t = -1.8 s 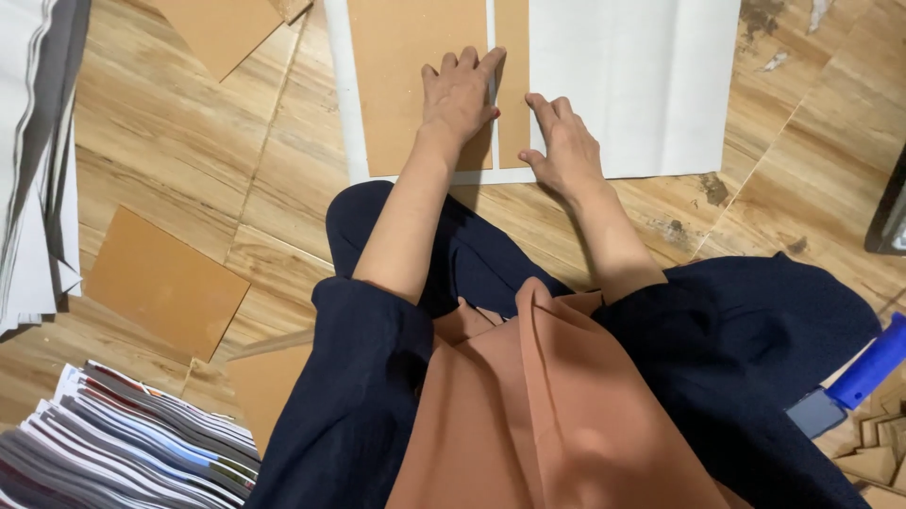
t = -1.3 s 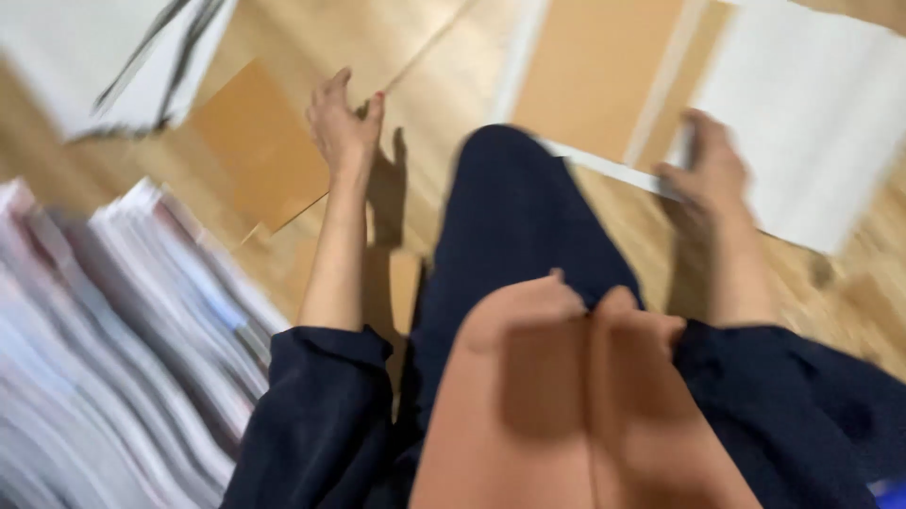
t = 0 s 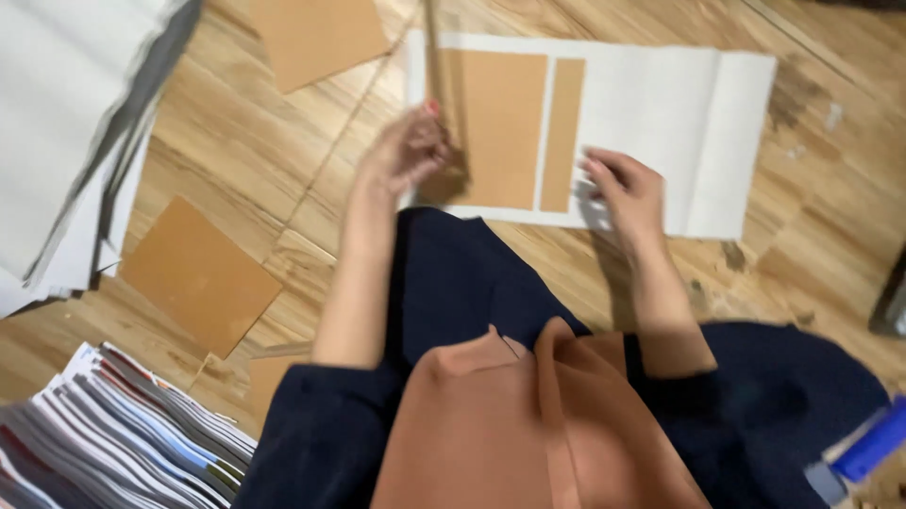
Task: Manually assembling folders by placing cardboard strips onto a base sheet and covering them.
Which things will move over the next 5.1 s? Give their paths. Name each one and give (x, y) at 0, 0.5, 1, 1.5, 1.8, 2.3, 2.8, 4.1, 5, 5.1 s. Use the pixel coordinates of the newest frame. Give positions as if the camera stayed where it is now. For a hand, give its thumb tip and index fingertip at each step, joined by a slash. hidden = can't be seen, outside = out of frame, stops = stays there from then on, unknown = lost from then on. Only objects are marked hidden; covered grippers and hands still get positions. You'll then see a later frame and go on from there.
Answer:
narrow brown cardboard strip: (432, 64) (644, 136) (650, 134) (634, 145) (633, 146) (600, 137) (595, 142) stops
left hand: (430, 104)/(432, 122) (609, 216)/(614, 218) (544, 220)/(540, 134) (543, 216)/(544, 153) (543, 216)/(544, 152) stops
right hand: (587, 162)/(590, 151) (645, 182)/(644, 179) (646, 165)/(655, 164) (630, 175)/(641, 173) (629, 174)/(640, 174) (606, 165)/(613, 170) (603, 170)/(611, 177) (581, 168)/(620, 152) stops

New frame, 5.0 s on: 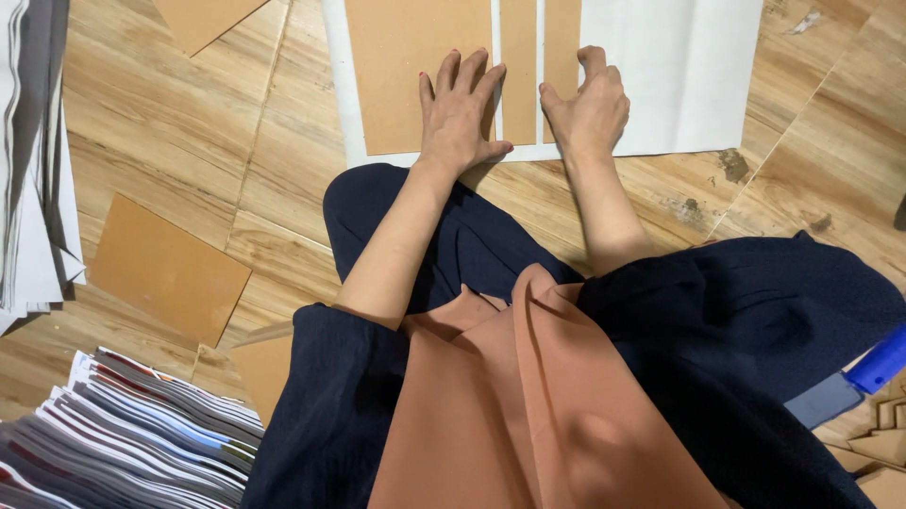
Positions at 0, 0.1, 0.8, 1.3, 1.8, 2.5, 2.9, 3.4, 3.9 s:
narrow brown cardboard strip: (562, 51) (562, 50) (561, 54) (562, 55) (563, 52) (561, 48) (547, 36) stops
left hand: (508, 150)/(501, 67) (509, 150)/(501, 67) (508, 151)/(501, 68) (509, 152)/(502, 69) (493, 152)/(491, 68) (498, 148)/(496, 73) (488, 147)/(486, 73) (225, 196)/(199, 199) (201, 293)/(166, 336)
right hand: (547, 87)/(584, 57) (547, 87)/(584, 57) (546, 89)/(582, 57) (543, 89)/(591, 54) (543, 124)/(551, 100) (525, 144)/(548, 105) (603, 120)/(636, 83) (639, 124)/(673, 97) (636, 138)/(665, 111)

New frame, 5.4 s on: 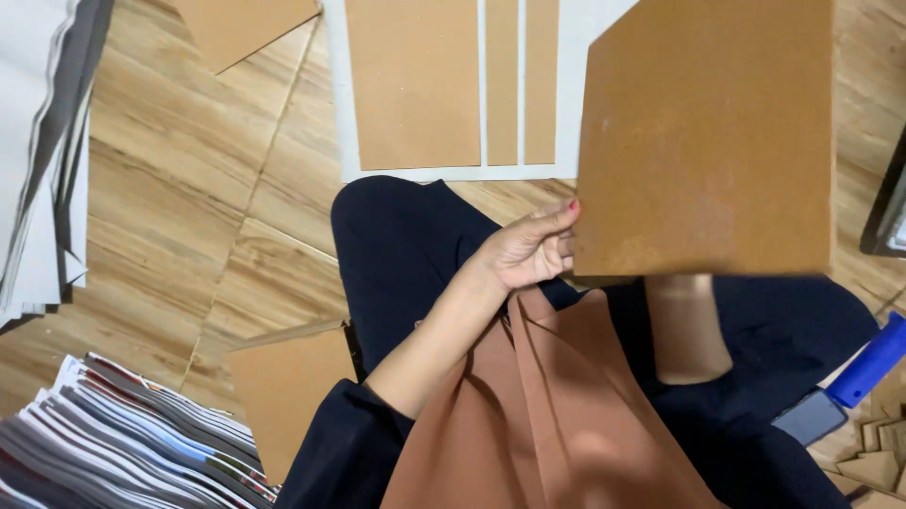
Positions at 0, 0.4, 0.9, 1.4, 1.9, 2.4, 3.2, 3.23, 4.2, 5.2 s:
large brown cardboard panel: (708, 130) (751, 142) (638, 78) (630, 76) (627, 75) (624, 80) stops
left hand: (578, 211)/(572, 207) (604, 210)/(611, 201) (522, 140)/(528, 118) (566, 140)/(558, 91) (563, 155)/(562, 92) (562, 162)/(563, 99) stops
right hand: (588, 196)/(594, 186) (652, 186)/(659, 184) (704, 95)/(709, 88) (692, 86)/(696, 88) (690, 87)/(694, 88) (688, 88)/(691, 87) (684, 91)/(693, 88) stops

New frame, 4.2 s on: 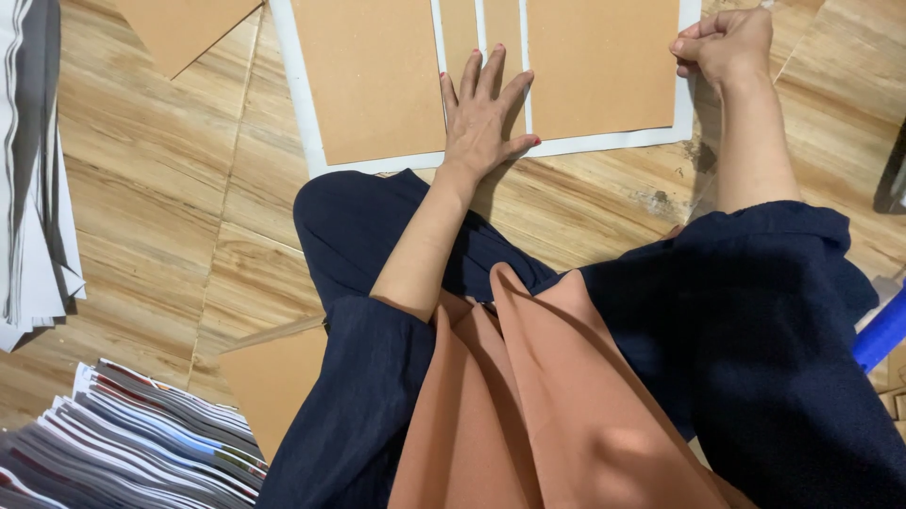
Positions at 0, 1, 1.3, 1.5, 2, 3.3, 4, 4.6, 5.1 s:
left hand: (536, 142)/(530, 73) (531, 143)/(532, 73) (531, 142)/(530, 74) (533, 142)/(530, 74) (534, 142)/(531, 73) (533, 143)/(533, 75) (534, 142)/(534, 74) (533, 144)/(534, 76) (516, 119)/(509, 58)
right hand: (668, 44)/(684, 40) (672, 44)/(684, 41) (670, 43)/(683, 42) (670, 43)/(682, 43) (675, 43)/(684, 40) (664, 55)/(676, 58) (664, 54)/(681, 57) (664, 62)/(688, 65) (686, 71)/(708, 62)

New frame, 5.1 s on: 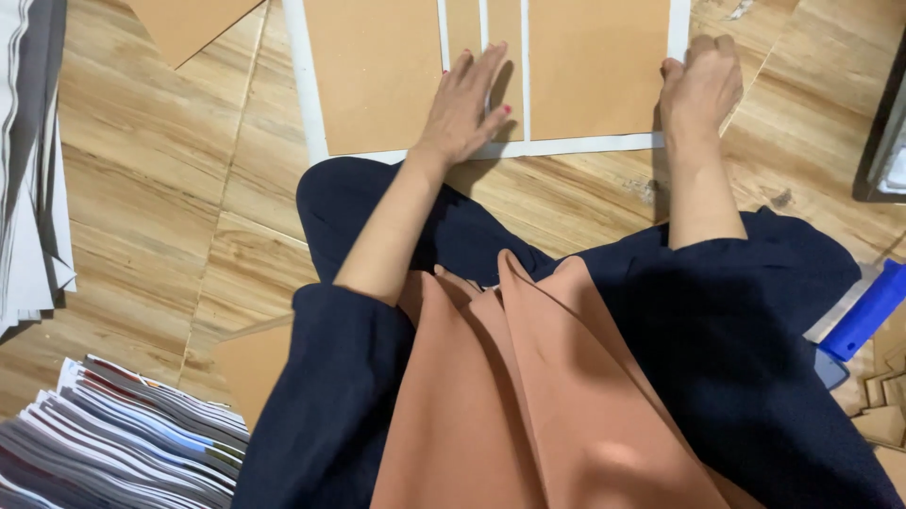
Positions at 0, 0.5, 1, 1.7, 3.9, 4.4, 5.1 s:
left hand: (513, 105)/(506, 49) (431, 140)/(422, 87) (455, 168)/(440, 97) (459, 151)/(427, 76) (529, 131)/(528, 28) (527, 129)/(528, 27) (534, 145)/(539, 79)
right hand: (672, 66)/(692, 57) (554, 142)/(557, 97) (555, 161)/(560, 118) (545, 141)/(545, 103) unknown

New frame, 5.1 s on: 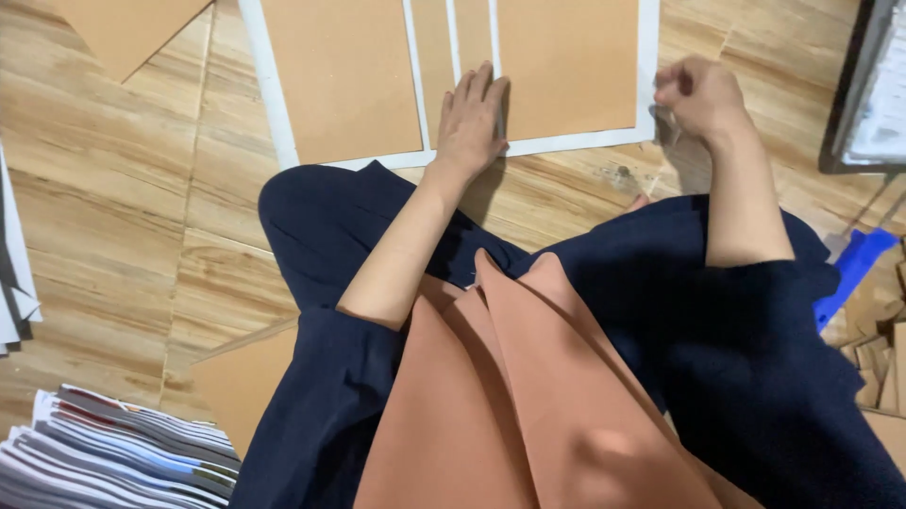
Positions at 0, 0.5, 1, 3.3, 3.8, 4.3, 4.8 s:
left hand: (503, 147)/(502, 79) (517, 137)/(497, 94) (502, 112)/(534, 65) (553, 100)/(555, 47) (425, 120)/(413, 60) (504, 108)/(470, 40) (515, 106)/(482, 33)
right hand: (666, 97)/(661, 84) (634, 114)/(638, 112) (619, 116)/(644, 102) unknown

